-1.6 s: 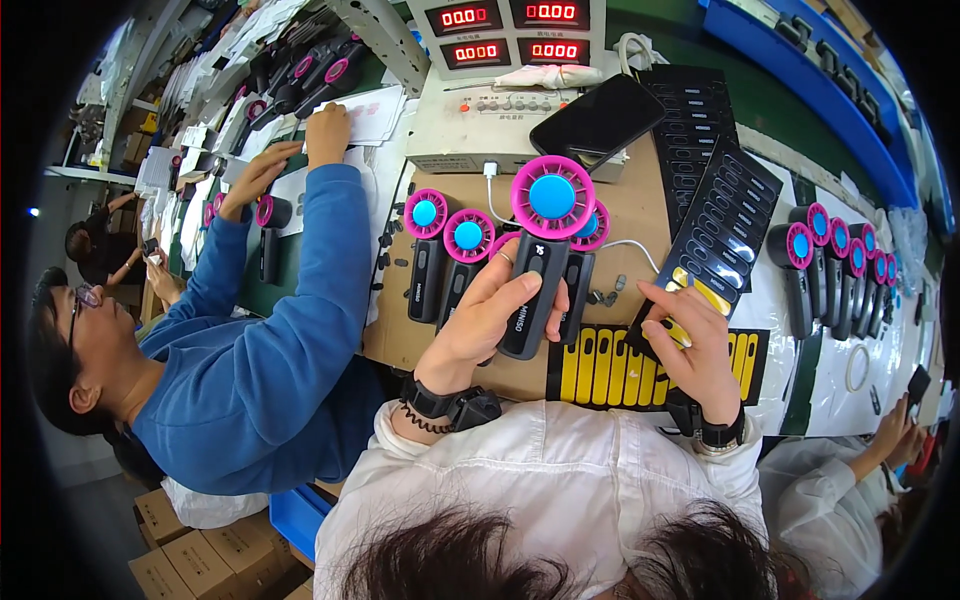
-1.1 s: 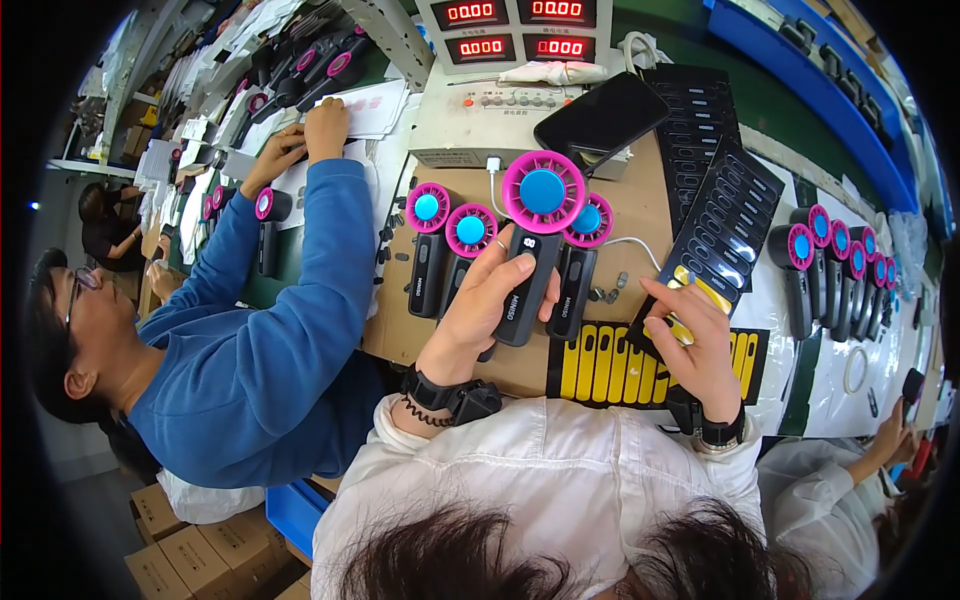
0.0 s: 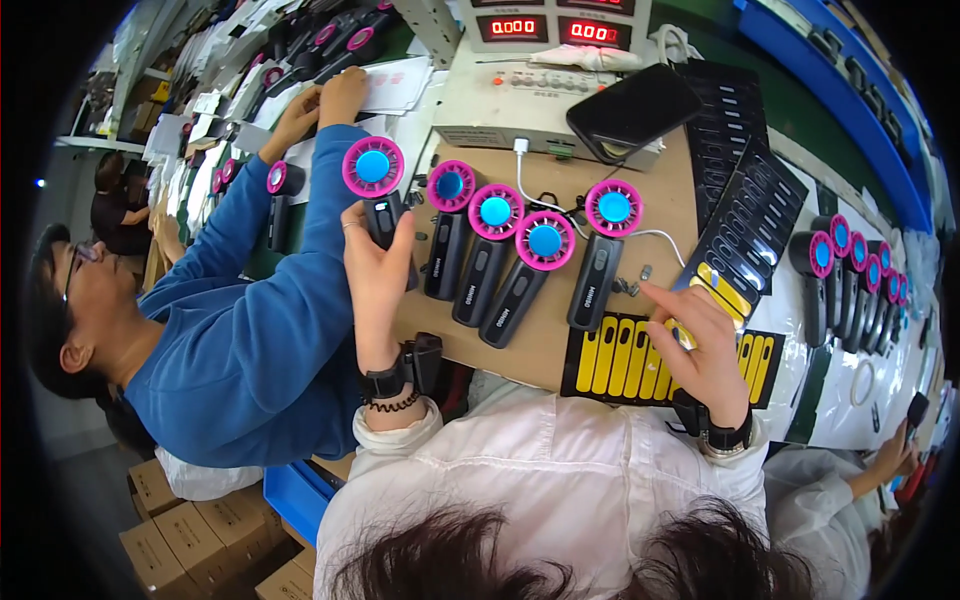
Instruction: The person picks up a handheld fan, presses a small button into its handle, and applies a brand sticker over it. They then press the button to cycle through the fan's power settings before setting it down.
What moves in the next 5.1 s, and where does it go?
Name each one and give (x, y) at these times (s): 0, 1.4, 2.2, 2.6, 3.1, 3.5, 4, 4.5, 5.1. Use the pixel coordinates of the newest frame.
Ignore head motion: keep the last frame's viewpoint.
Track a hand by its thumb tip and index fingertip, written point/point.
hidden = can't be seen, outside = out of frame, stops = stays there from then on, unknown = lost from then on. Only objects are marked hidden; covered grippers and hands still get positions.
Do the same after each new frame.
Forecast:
black handheld fan with pink head: (382, 207) (418, 187) (432, 188) stops
black handheld fan with pink head: (814, 285) (820, 288) (795, 299) stops
black and yellow sticker sheet: (739, 247) (739, 247) (744, 263) (739, 262) (733, 260) (742, 272) (740, 258) stops
small gray button: hidden hidden hidden hidden hidden hidden hidden (633, 288) (727, 333)
left hand: (415, 213)/(387, 201) (431, 205)/(403, 169) (709, 303)/(712, 240) (702, 279)/(690, 224) (709, 291)/(712, 270) (704, 277)/(701, 268) (601, 270)/(593, 254) (632, 294)/(635, 271) (713, 341)/(732, 321)
right hand: (662, 323)/(654, 286) (817, 303)/(844, 286) (767, 330)/(813, 300) (732, 337)/(759, 298) (718, 330)/(736, 288) (740, 341)/(744, 310) (644, 298)/(639, 281) (644, 295)/(651, 287) (732, 360)/(744, 348)

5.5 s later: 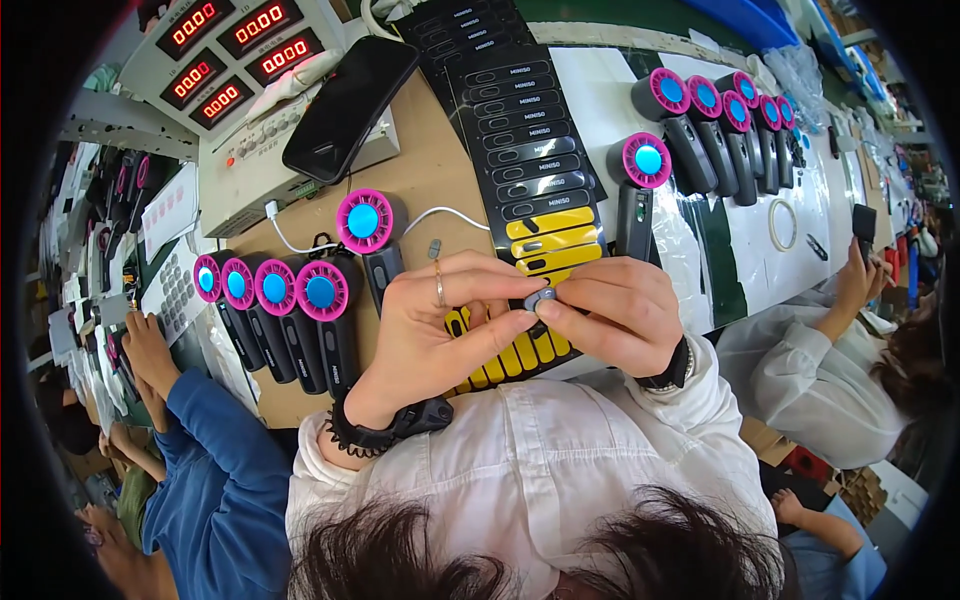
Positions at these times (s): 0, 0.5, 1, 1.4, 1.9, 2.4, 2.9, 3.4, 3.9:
black handheld fan with pink head: (636, 196) (636, 196) (636, 196) (630, 198) (599, 182) (554, 193) stops
small gray button: (540, 300) (521, 273) (623, 251) (650, 221) (651, 244) (573, 235) (559, 227) stops
left hand: (522, 316)/(535, 284) (512, 287)/(526, 267) (591, 269)/(596, 245) (637, 238)/(623, 193) (612, 253)/(592, 171) (574, 269)/(545, 167) (567, 264)/(536, 167) (560, 246)/(538, 173) (537, 223)/(542, 178)
right hand: (561, 321)/(553, 307) (539, 286)/(545, 262) (630, 261)/(634, 245) (658, 220)/(647, 210) (668, 244)/(652, 236) (580, 245)/(580, 227) (567, 231)/(568, 215) (578, 224)/(576, 201) (581, 232)/(572, 209)

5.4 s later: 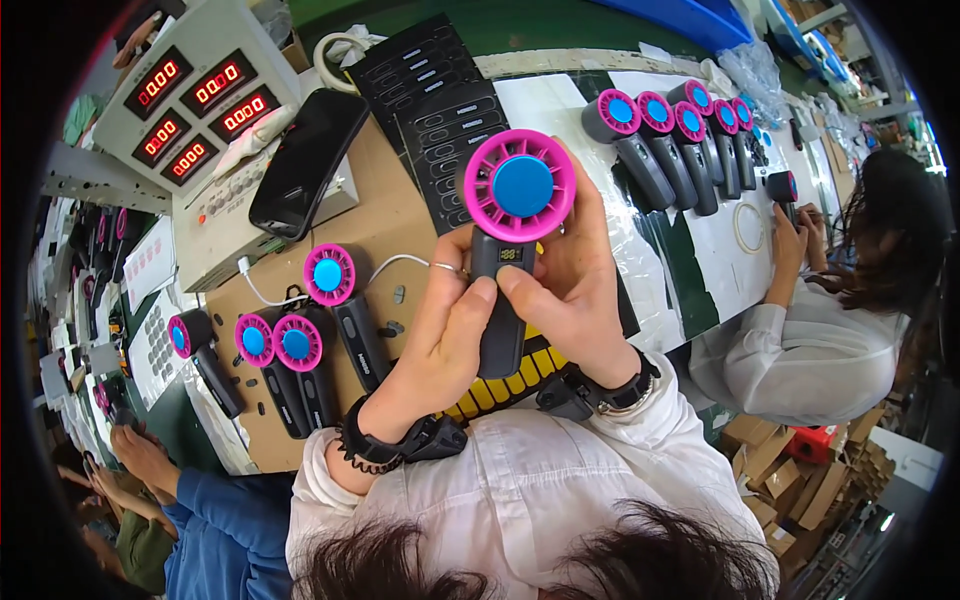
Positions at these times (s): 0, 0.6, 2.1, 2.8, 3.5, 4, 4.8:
black handheld fan with pink head: (507, 247) (501, 241) (416, 244) (433, 238) (439, 240) (465, 230) (248, 349)
black and yellow sticker sheet: (462, 207) (462, 207) (499, 232) (507, 238) (493, 247) (491, 242) (434, 262)
small gray button: hidden (500, 274) (421, 267) (435, 259) hidden hidden hidden
black MINISO brand sticker: hidden hidden (505, 238) (512, 260) (499, 263) (531, 240) (601, 212)
left hand: (486, 283)/(499, 234) (484, 262)/(495, 234) (388, 244)/(421, 246) (406, 241)/(455, 242) (413, 242)/(462, 241) (439, 224)/(469, 227) (224, 363)/(273, 348)
right hand: (509, 272)/(559, 141) (521, 266)/(543, 145) (549, 264)/(553, 209) (554, 270)/(536, 249) (526, 276)/(512, 264) (544, 246)/(537, 240) (627, 188)/(606, 176)

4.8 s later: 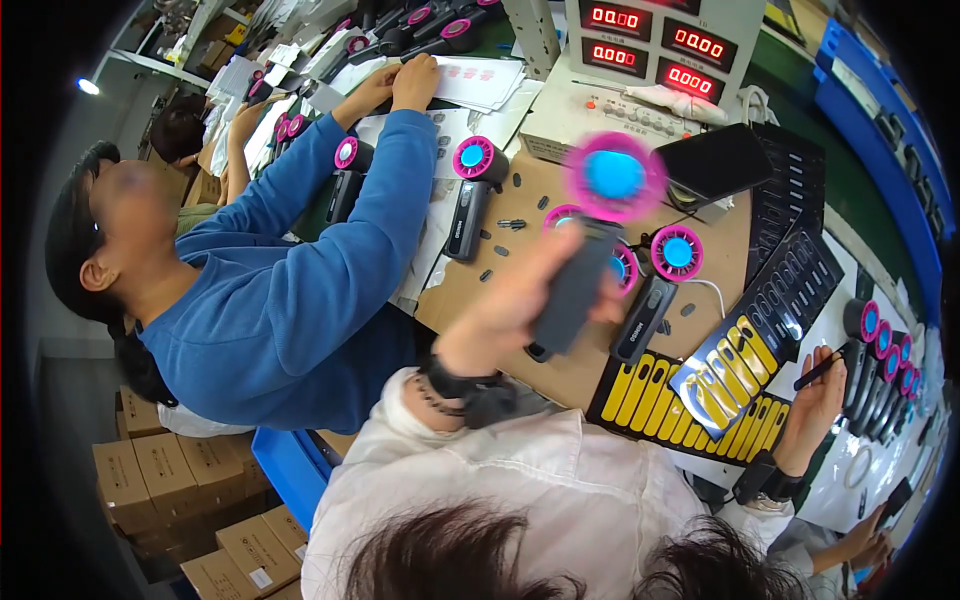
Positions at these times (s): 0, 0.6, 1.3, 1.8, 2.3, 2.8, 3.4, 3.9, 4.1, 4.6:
black handheld fan with pink head: (594, 234) (433, 216) (449, 218) (462, 215) (420, 208) (645, 256) (682, 236) (697, 253) (712, 252) (758, 276)
small gray button: hidden (438, 235) (450, 238) (462, 236) (427, 228) (636, 278) (689, 262) hidden hidden hidden
black MINISO brand sticker: (819, 369) (813, 362) (805, 360) (805, 367) (805, 369) (772, 352) (725, 300) (726, 305) (740, 311) (775, 327)
left hand: (565, 221)/(609, 254) (412, 216)/(452, 209) (431, 215)/(457, 224) (443, 212)/(465, 219) (396, 208)/(441, 205) (616, 240)/(655, 274) (672, 243)/(691, 223) (698, 273)/(689, 233) (694, 295)/(692, 239) (477, 219)/(449, 198)
right hand: (841, 368)/(835, 349) (831, 361)/(825, 346) (824, 356)/(819, 340) (821, 361)/(815, 354) (821, 366)/(815, 355) (793, 336)/(788, 317) (678, 326)/(743, 277) (688, 322)/(744, 261) (692, 325)/(743, 266) (734, 357)/(770, 296)

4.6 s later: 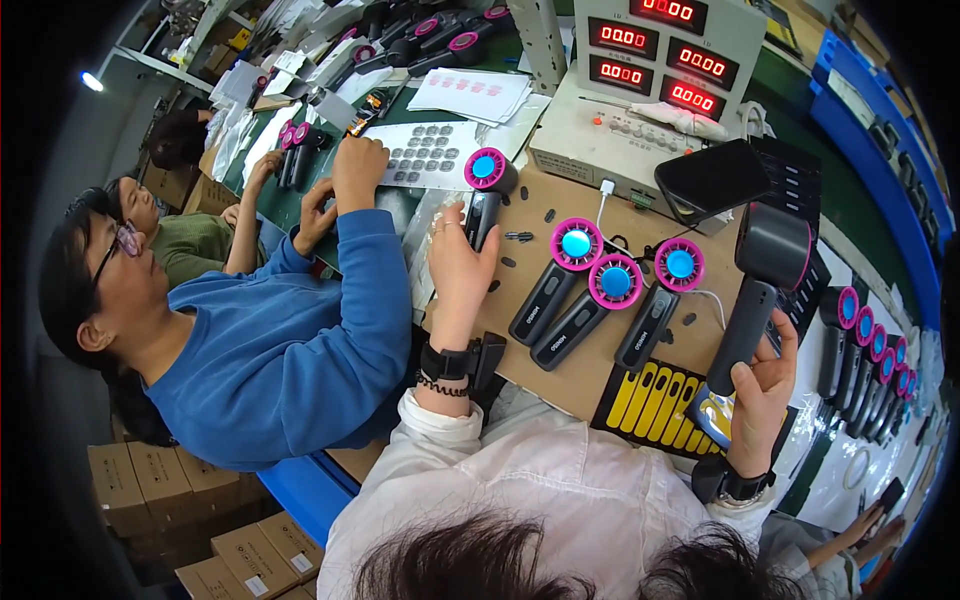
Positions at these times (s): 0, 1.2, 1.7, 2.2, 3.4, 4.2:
black handheld fan with pink head: (759, 289) (747, 283) (737, 272) (745, 279) (759, 290) (755, 295)
small gray button: hidden hidden (742, 300) (752, 309) (763, 318) (757, 323)
left hand: (489, 230)/(462, 208) (727, 311)/(739, 283) (708, 231)/(763, 257) (704, 230)/(772, 268) (778, 330)/(777, 277) (780, 349)/(775, 283)
right hand: (735, 366)/(770, 308) (725, 371)/(773, 311) (751, 369)/(787, 337) (781, 378)/(795, 357) (783, 381)/(802, 350) (771, 384)/(793, 355)

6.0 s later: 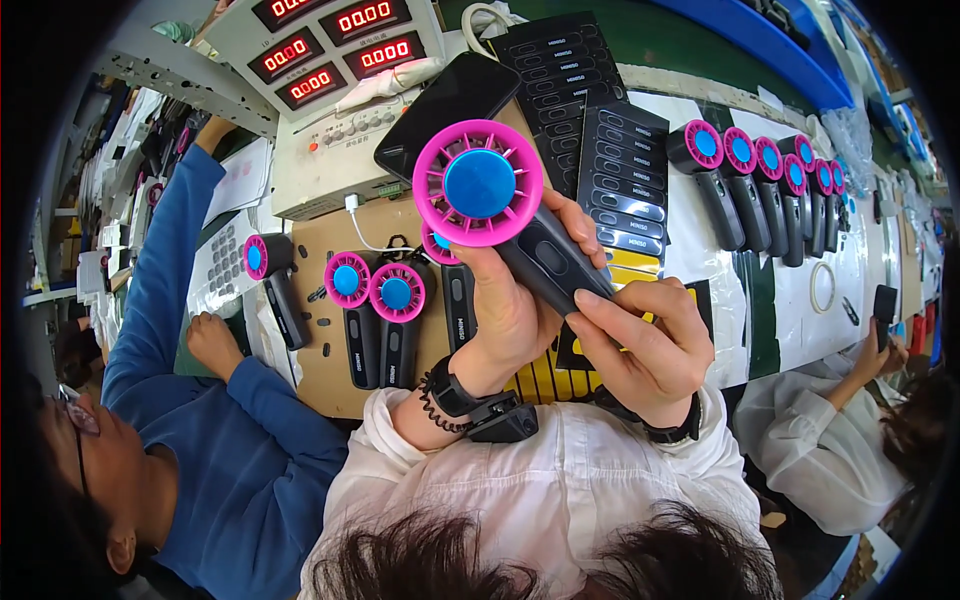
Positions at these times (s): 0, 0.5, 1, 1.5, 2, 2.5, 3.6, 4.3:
black handheld fan with pink head: (518, 231) (519, 230) (514, 235) (508, 236) (504, 227) (513, 221) (536, 229) (538, 224)
left hand: (426, 247)/(557, 199) (511, 247)/(557, 200) (524, 242)/(554, 207) (525, 226)/(547, 200) (517, 212)/(542, 193) (521, 227)/(553, 204) (558, 257)/(561, 181) (576, 252)/(567, 177)
right hand: (580, 320)/(588, 298) (583, 316)/(589, 295) (574, 315)/(576, 295) (564, 309)/(565, 288) (567, 311)/(563, 281) unknown

